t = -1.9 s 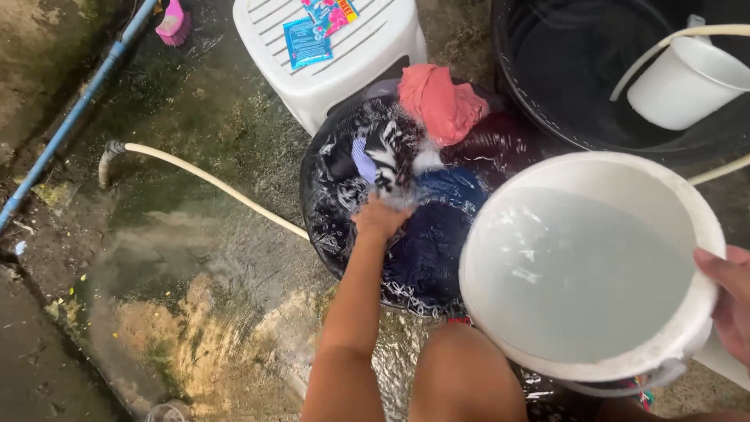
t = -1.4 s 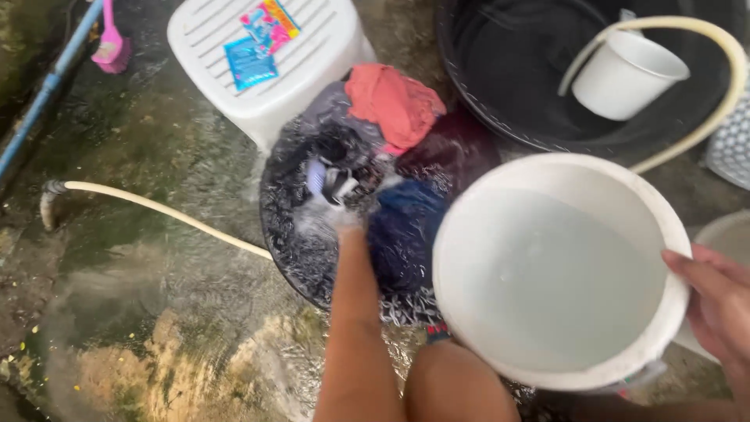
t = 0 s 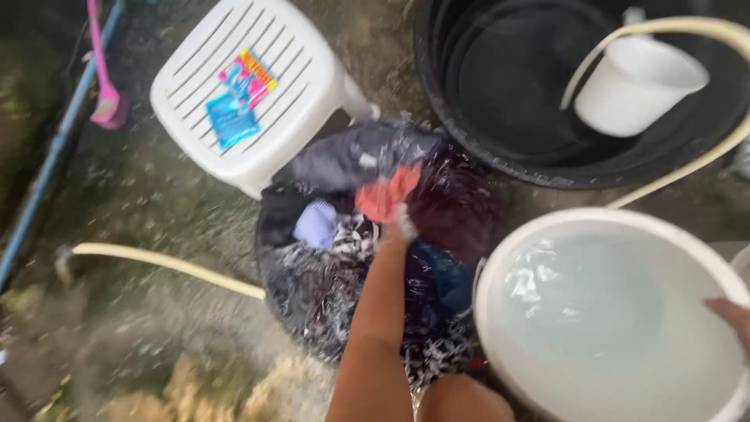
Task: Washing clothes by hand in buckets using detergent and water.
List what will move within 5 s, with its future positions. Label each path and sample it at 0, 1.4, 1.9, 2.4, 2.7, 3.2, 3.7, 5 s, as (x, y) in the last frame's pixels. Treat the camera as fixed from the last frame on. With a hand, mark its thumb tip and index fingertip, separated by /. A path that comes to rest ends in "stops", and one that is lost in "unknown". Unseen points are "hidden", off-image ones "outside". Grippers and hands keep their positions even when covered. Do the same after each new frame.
white plastic bucket with grey handle: (615, 322) (582, 346) (586, 360) (563, 333) (575, 331) (568, 320) (579, 316) (608, 330)
left hand: (405, 215)/(399, 204) (473, 272)/(467, 229) (445, 290)/(438, 278) (444, 293)/(446, 280) (446, 293)/(447, 285) (440, 289)/(442, 279) (437, 284)/(439, 277) (453, 273)/(458, 260)
right hand: (695, 308)/(691, 326) (680, 358)/(684, 352) (684, 367)/(683, 358) (656, 349)/(641, 346) (624, 331)/(613, 338) (591, 311)/(586, 321) (496, 302)/(503, 311) (704, 407)/(716, 416)

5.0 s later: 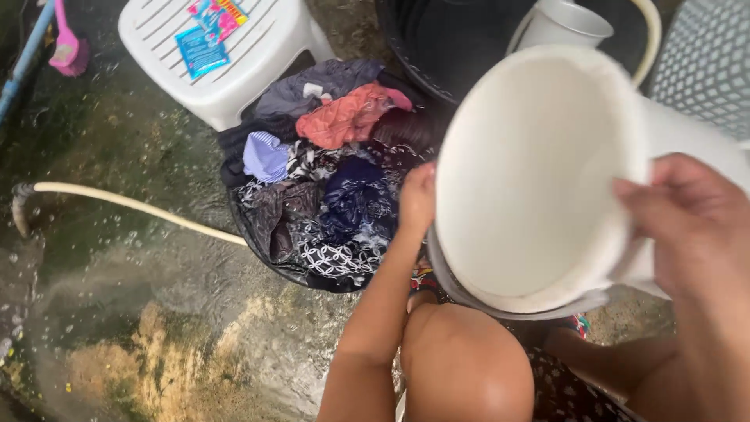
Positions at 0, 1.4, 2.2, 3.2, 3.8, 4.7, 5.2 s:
white plastic bucket with grey handle: (557, 182) outside outside (690, 246) (744, 240) stops
cream bucket of dark clothes: hidden hidden (677, 233) (495, 265) (590, 258) stops
large black water basin: (498, 41) (498, 41) (498, 41) (498, 41) (527, 18) (554, 32) (554, 32)
left hand: (435, 175)/(439, 166) (609, 184)/(579, 195) (581, 223)/(577, 219) (414, 235)/(411, 234) (509, 145)/(503, 121) (426, 34)/outside (299, 63)/(245, 27)
right hand: (613, 187)/(621, 191) outside outside (696, 316)/(685, 314) outside (586, 215)/(623, 191) (626, 225)/(659, 217)

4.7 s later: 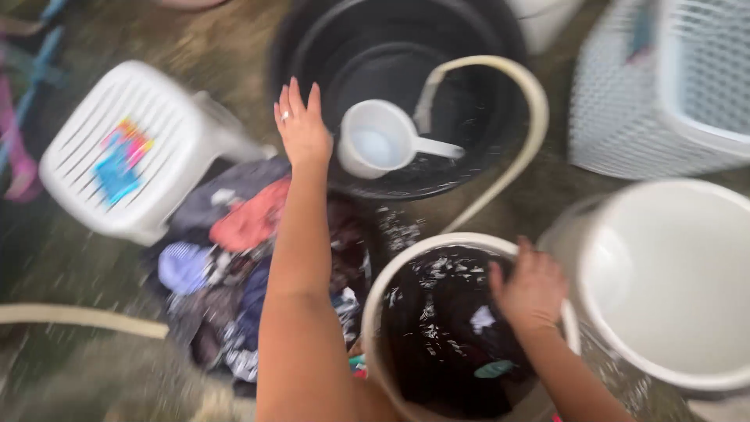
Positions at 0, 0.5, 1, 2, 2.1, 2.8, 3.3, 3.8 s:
white plastic water dipper: (379, 140) (379, 140) (391, 80) (384, 120) (408, 126) (652, 250) outside outside
pink, yellow and blue sachet: (129, 142) (129, 142) (129, 142) (156, 172) (167, 187) (311, 233) (662, 255) (641, 249)
blue Downy sachet: (116, 177) (116, 177) (136, 158) (135, 186) (155, 197) (316, 286) stops
left hand: (314, 118)/(313, 83) (203, 162)/(147, 142) (207, 173)/(171, 146) (177, 206)/(158, 177) (162, 204)/(168, 196) (312, 226)/(310, 225) (620, 246)/(617, 239) (608, 235)/(604, 228)
right hand: (493, 268)/(524, 239) (542, 270)/(574, 256) (387, 124)/(401, 121) (423, 157)/(424, 162) (454, 171)/(452, 175) (645, 320)/(627, 305) (722, 324)/(747, 323) (712, 330)/(729, 280)

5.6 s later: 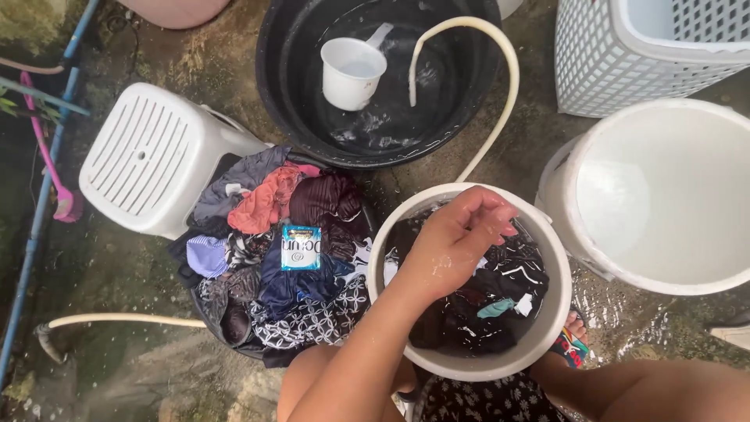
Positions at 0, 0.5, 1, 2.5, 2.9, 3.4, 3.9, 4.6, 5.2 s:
white plastic bucket with grey handle: (656, 197) (656, 197) (656, 197) (656, 197) (656, 197) (656, 197) (656, 197) (626, 221) (646, 225)
white plastic water dipper: (353, 73) (353, 73) (353, 73) (337, 95) (340, 91) (373, 103) (428, 85) (591, 159) (389, 87)
pink, yellow and blue sachet: hidden hidden outside (598, 218) stops
left hand: (508, 213)/(510, 216) (516, 215)/(521, 217) (515, 222)/(513, 222) (384, 108)/(364, 125) (382, 119)/(369, 125) (383, 147)/(371, 141) (405, 142)/(399, 143) (512, 213)/(505, 197) (388, 134)/(382, 134)

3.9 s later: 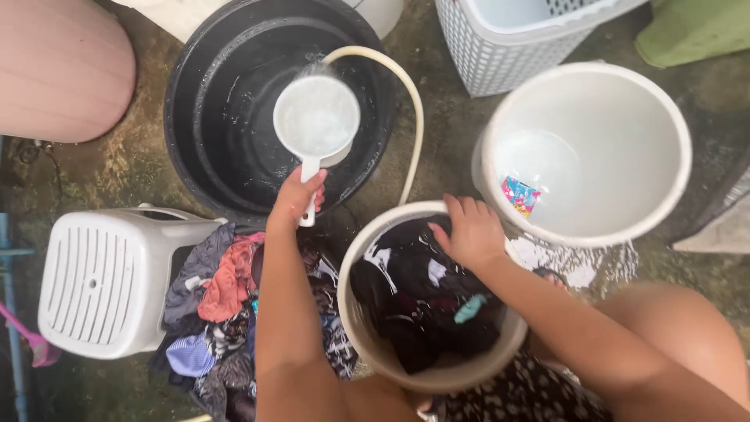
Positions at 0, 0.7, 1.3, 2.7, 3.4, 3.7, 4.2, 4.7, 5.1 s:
white plastic bucket with grey handle: (582, 156) (566, 161) (579, 168) (588, 163) (578, 169) (584, 156) (590, 157) (578, 150) (574, 151)
white plastic water dipper: (316, 120) (487, 152) (284, 132) (518, 125) (344, 86) (286, 157) (315, 124) (448, 92) (525, 88)
left hand: (327, 174)/(323, 176) (453, 208)/(441, 195) (310, 170)/(305, 171) (445, 194)/(441, 158) (348, 164)/(338, 142) (314, 173)/(306, 173) (320, 164)/(318, 161) (403, 174)/(396, 135) (465, 179)/(465, 137)
right hand: (436, 226)/(450, 194) (478, 184)/(479, 186) (481, 191)/(491, 183) (476, 182)/(482, 189) (481, 188)/(487, 180) (491, 175)/(496, 168) (493, 174)/(497, 167) (477, 166)/(483, 159) (473, 170)/(479, 163)

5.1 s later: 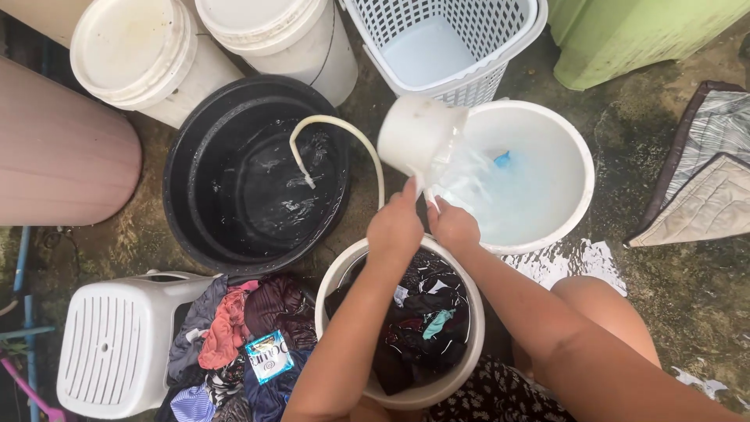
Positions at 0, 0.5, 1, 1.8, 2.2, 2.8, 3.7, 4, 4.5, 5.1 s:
white plastic bucket with grey handle: (510, 178) (518, 182) (527, 184) (518, 184) (516, 192) (523, 192) (520, 189) (518, 186) (526, 187) (530, 181)
white plastic water dipper: (420, 137) (286, 134) (321, 204) (397, 149) (444, 130) (294, 220) (391, 163) (429, 152) (309, 140) (315, 192)
left hand: (415, 213)/(409, 178) (316, 194)/(301, 178) (317, 231)/(316, 230) (373, 219)/(369, 185) (401, 215)/(413, 178) (304, 241)/(297, 240) (364, 234)/(363, 201) (415, 230)/(414, 197) (326, 208)/(317, 185) (314, 218)/(316, 219)
right hand: (430, 205)/(437, 199) (438, 207)/(444, 201) (452, 210)/(458, 205) (434, 211)/(440, 206) (434, 218)/(440, 212) (448, 220)/(455, 214) (436, 215)/(444, 208) (434, 216)/(441, 208) (445, 214)/(452, 208) (455, 209)/(462, 204)

